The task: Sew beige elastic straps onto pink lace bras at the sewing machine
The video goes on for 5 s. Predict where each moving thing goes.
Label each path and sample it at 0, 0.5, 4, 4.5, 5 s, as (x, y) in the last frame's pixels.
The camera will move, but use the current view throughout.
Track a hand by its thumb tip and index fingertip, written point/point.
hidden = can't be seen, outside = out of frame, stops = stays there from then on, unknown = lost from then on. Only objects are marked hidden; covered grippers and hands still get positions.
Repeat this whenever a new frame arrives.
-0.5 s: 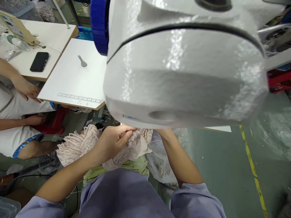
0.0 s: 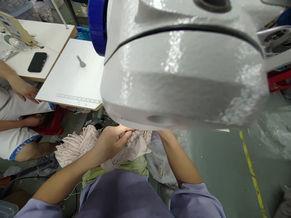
pink lace bra: (132, 147) (134, 146) (127, 140) stops
left hand: (129, 133)/(135, 133) (125, 133)/(129, 129) (113, 125)/(108, 133) (118, 125)/(113, 134) (121, 125)/(117, 125)

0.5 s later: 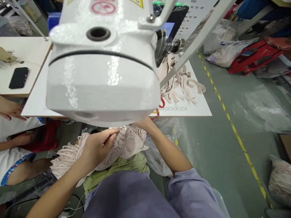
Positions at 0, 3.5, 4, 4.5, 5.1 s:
pink lace bra: (125, 145) (119, 141) (118, 142) (119, 143) (135, 162)
left hand: (115, 135)/(119, 131) (103, 129)/(100, 138) (107, 129)/(104, 138) (111, 128)/(108, 129) (125, 161)/(120, 164)

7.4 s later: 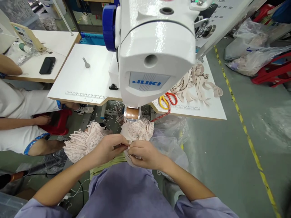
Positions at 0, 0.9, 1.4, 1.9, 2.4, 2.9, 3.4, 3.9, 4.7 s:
pink lace bra: (132, 154) (126, 153) (128, 150) (134, 144) (133, 145) (133, 146) (135, 144) (135, 131) (133, 131)
beige elastic strap: (129, 147) (128, 144) (129, 139) (135, 129) (137, 133) (136, 136) (137, 134) (136, 114) (136, 117)
left hand: (126, 146)/(128, 147) (130, 139)/(132, 140) (127, 135)/(130, 134) (130, 135)/(131, 134) (129, 135)/(131, 135) (130, 135)/(132, 133) (132, 135)/(130, 137) (120, 121)/(130, 117) (118, 119)/(131, 117)
right hand: (132, 154)/(130, 158) (131, 146)/(128, 149) (132, 141)/(128, 141) (136, 128)/(132, 129) (134, 134)/(134, 138) (135, 137)/(133, 140) (136, 135)/(134, 136) (139, 113)/(146, 116) (137, 120)/(140, 111)

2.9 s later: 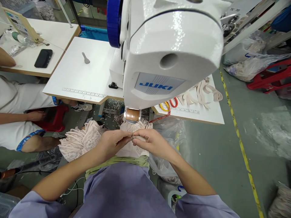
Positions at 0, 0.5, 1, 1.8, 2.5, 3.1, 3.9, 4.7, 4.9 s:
pink lace bra: (132, 149) (134, 147) (135, 134) (132, 134) (143, 128) (144, 127) (138, 127) (108, 153) (115, 151)
beige elastic strap: (135, 138) (136, 136) (137, 116) (136, 118) hidden hidden hidden (104, 130) (115, 128)
left hand: (129, 138)/(131, 136) (131, 137)/(129, 140) (120, 122)/(130, 119) (117, 120)/(130, 118) (124, 122)/(129, 121) (125, 122)/(130, 121) (126, 120)/(125, 118) (101, 132)/(97, 138) (107, 131)/(105, 131)
right hand: (134, 140)/(132, 143) (136, 137)/(133, 139) (139, 115)/(147, 119) (137, 121)/(140, 112) (140, 111)/(140, 112) (142, 111)/(141, 113) (142, 113)/(144, 111) (104, 127)/(103, 125) (112, 130)/(114, 129)

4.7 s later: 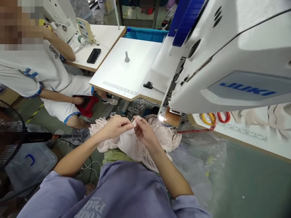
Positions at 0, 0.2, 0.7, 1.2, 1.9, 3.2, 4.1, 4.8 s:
pink lace bra: (135, 145) (140, 146) (145, 148) (149, 148) (157, 154) (155, 150) (151, 147) (156, 149)
beige elastic strap: (135, 123) (144, 125) (146, 130) (149, 130) (149, 131) (154, 128) (152, 128) hidden
red and yellow scissors: hidden hidden hidden hidden (216, 110) (166, 149) (165, 151) (241, 117)
left hand: (133, 124)/(128, 129) (136, 125)/(133, 125) (143, 131)/(145, 132) (149, 129)/(146, 134) (150, 129)/(145, 135) (152, 132)/(154, 138) (152, 128)/(149, 135) (157, 132)/(154, 134)
right hand: (136, 121)/(133, 118) (141, 126)/(142, 125) (148, 134)/(148, 129) (150, 135)/(145, 134) (215, 111)/(223, 103) (168, 154)/(168, 144) (167, 154)/(166, 144) (159, 153)/(159, 141)

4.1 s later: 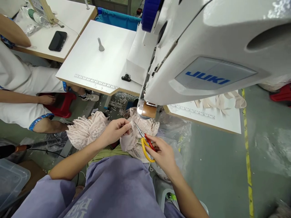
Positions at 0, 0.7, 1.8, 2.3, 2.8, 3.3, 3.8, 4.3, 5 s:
pink lace bra: (132, 143) (137, 143) (155, 122) (156, 122) (151, 123) (155, 124) (155, 124) (148, 135) (149, 143)
beige elastic strap: (131, 124) hidden hidden hidden hidden hidden hidden (164, 135) (165, 156)
red and yellow scissors: (145, 143) (199, 102) stops
left hand: (131, 124)/(129, 131) (136, 127)/(133, 130) (146, 112)/(145, 112) (146, 113)/(145, 112) (142, 112)/(140, 113) (145, 114)/(144, 117) (145, 114)/(144, 115) (143, 141)/(144, 127) (141, 143)/(140, 144)
right hand: (147, 146)/(146, 137) (140, 147)/(139, 135) unknown

